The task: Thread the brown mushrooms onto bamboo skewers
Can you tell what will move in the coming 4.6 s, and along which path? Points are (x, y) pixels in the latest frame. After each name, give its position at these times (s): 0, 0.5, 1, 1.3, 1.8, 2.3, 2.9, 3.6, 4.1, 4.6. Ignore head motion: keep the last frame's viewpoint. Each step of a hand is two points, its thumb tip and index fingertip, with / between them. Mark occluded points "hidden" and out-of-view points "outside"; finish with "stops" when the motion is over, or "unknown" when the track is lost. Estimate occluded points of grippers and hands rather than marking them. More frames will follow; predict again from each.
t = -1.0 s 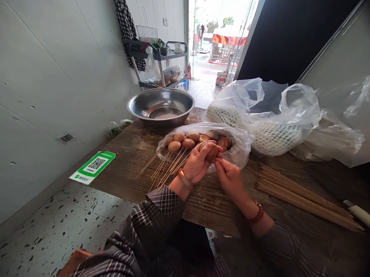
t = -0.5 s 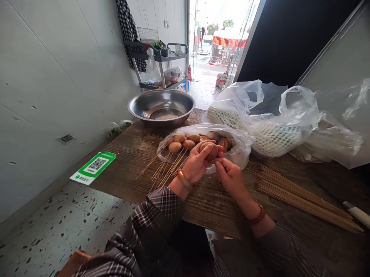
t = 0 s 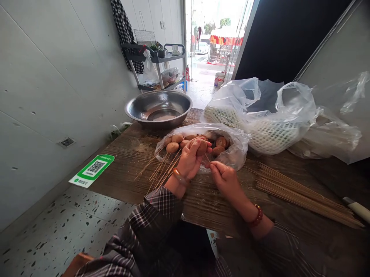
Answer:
brown mushroom: (199, 147) (208, 153) (202, 150) (199, 149) (201, 147) (201, 146) (203, 150) stops
thin bamboo skewer: (210, 162) (217, 162) (217, 173) (215, 173) (217, 177) (232, 162) hidden hidden hidden hidden
thin bamboo skewer: hidden hidden hidden hidden hidden hidden hidden hidden (262, 159) (247, 166)
left hand: (202, 139)/(205, 141) (210, 143)/(212, 143) (213, 149)/(212, 149) (210, 147)/(209, 148) (210, 146)/(210, 147) (209, 142)/(208, 144) (198, 141)/(209, 145) (197, 143)/(207, 145) (196, 143)/(207, 146) (197, 143)/(207, 142)
right hand: (210, 165)/(205, 169) (213, 160)/(209, 167) (209, 161)/(204, 164) (207, 163)/(200, 162) (207, 161)/(199, 159) (228, 159)/(221, 156) (270, 168)/(266, 169) (265, 167)/(268, 173) (257, 159)/(257, 159) (239, 164)/(233, 158)

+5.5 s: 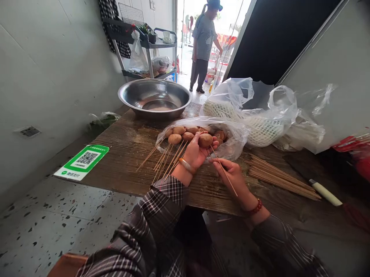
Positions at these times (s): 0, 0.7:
right hand: (213, 163)/(208, 164) (208, 157)/(203, 159)

